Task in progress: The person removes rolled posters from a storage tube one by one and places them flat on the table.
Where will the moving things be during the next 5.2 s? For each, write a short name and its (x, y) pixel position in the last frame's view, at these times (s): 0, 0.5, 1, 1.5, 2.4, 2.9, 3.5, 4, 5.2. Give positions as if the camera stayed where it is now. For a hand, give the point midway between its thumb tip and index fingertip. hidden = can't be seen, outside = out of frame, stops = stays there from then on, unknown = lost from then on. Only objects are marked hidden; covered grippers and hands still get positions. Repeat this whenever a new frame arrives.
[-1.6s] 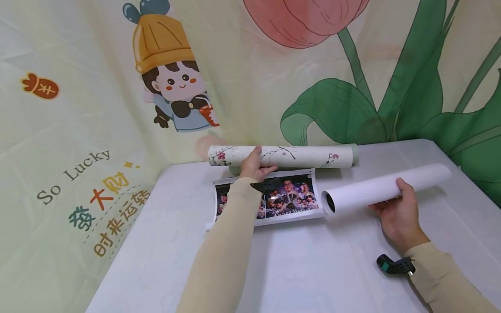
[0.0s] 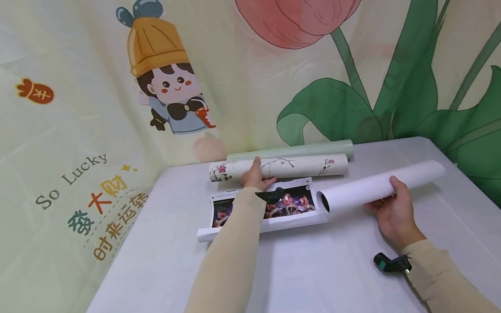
rolled floral-print poster: (279, 168) (280, 169) (281, 164) (272, 178) stops
purple team photo poster with white back: (381, 187) (381, 187) (381, 187) (382, 186) (374, 187) (350, 194) (331, 190) (318, 185) (317, 167)
left hand: (242, 165) (243, 167) (244, 166) (247, 160) (262, 163) (282, 182) (286, 190) (291, 193) (293, 189)
right hand: (371, 176) (370, 176) (371, 176) (370, 176) (363, 177) (343, 179) (322, 174) (312, 169) (306, 170)

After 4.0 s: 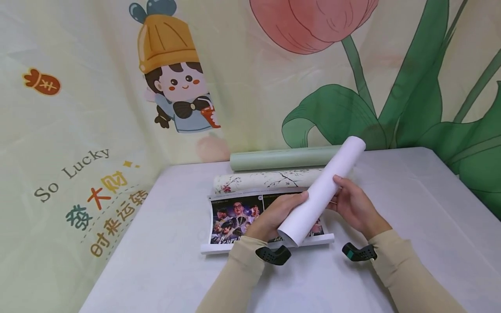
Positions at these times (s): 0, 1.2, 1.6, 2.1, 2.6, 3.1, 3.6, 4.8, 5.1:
purple team photo poster with white back: (324, 190) (324, 172) (322, 180) (321, 181) (316, 181) (320, 181) (320, 179) (318, 174) (317, 173)
left hand: (297, 196) (299, 193) (290, 186) (299, 191) (301, 194) (301, 194) (292, 184) (278, 182) (273, 180)
right hand: (318, 173) (313, 174) (315, 172) (316, 173) (314, 175) (314, 174) (324, 169) (332, 165) (335, 163)

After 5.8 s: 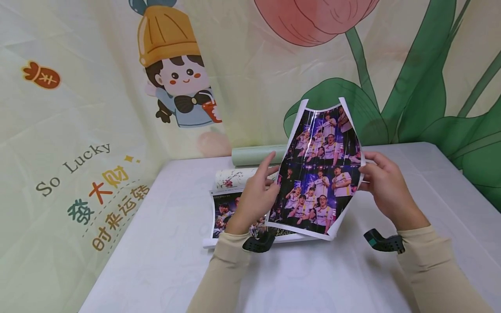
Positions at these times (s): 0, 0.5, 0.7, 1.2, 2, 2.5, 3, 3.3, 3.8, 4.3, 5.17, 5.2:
purple team photo poster with white back: (319, 166) (322, 168) (320, 168) (318, 172) (308, 168) (309, 165) (310, 165) (310, 167) (312, 169) (311, 174) (315, 168) (314, 168)
left hand: (263, 167) (265, 174) (266, 173) (263, 175) (253, 166) (249, 162) (256, 167) (253, 164) (250, 161) (246, 163) (249, 159) (249, 159)

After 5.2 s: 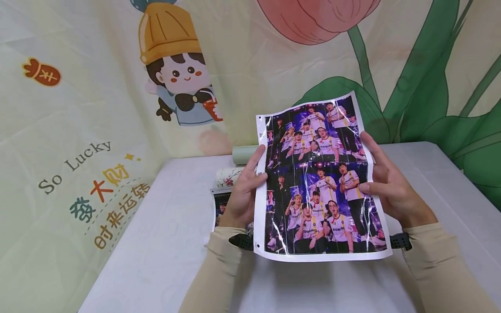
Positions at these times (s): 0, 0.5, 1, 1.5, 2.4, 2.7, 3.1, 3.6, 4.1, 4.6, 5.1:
purple team photo poster with white back: (316, 169) (305, 167) (307, 166) (311, 166) (322, 167) (308, 168) (313, 168) (314, 166) (318, 168) (320, 169) (326, 177)
left hand: (250, 159) (252, 157) (263, 161) (261, 162) (261, 163) (240, 154) (246, 157) (254, 162) (274, 171) (254, 162) (276, 174)
right hand: (348, 160) (329, 166) (321, 170) (332, 161) (349, 156) (344, 163) (341, 169) (337, 173) (329, 175) (345, 160) (340, 165)

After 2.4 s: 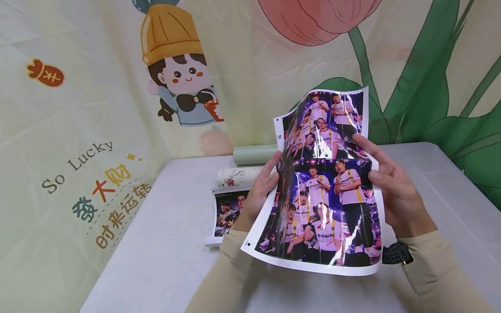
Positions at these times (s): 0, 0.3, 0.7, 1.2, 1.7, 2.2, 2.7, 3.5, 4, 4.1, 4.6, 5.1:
purple team photo poster with white back: (323, 165) (310, 166) (314, 166) (315, 164) (319, 166) (321, 167) (327, 175) (327, 179) (326, 178) (324, 179) (328, 187) (326, 188)
left hand: (263, 162) (242, 152) (248, 155) (255, 160) (276, 170) (256, 161) (277, 173) (287, 180) (265, 170) (263, 169) (272, 171) (267, 169)
right hand: (349, 154) (344, 161) (341, 167) (338, 171) (329, 173) (345, 158) (340, 163) (334, 158) (352, 149) (350, 151) (349, 155) (347, 158)

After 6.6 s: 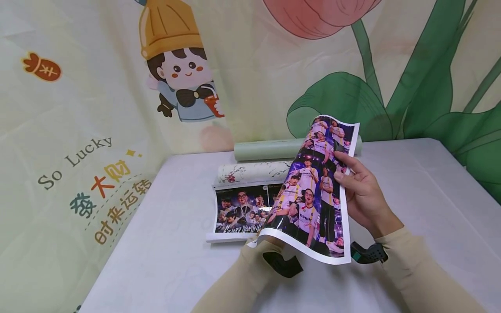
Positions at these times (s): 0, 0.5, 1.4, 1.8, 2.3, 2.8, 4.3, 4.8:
purple team photo poster with white back: (315, 178) (313, 178) (320, 177) (340, 180) (360, 177) (366, 183) (416, 215) (436, 220)
right hand: (324, 162) (319, 165) (347, 169) (366, 178) (386, 181) (389, 188) unknown

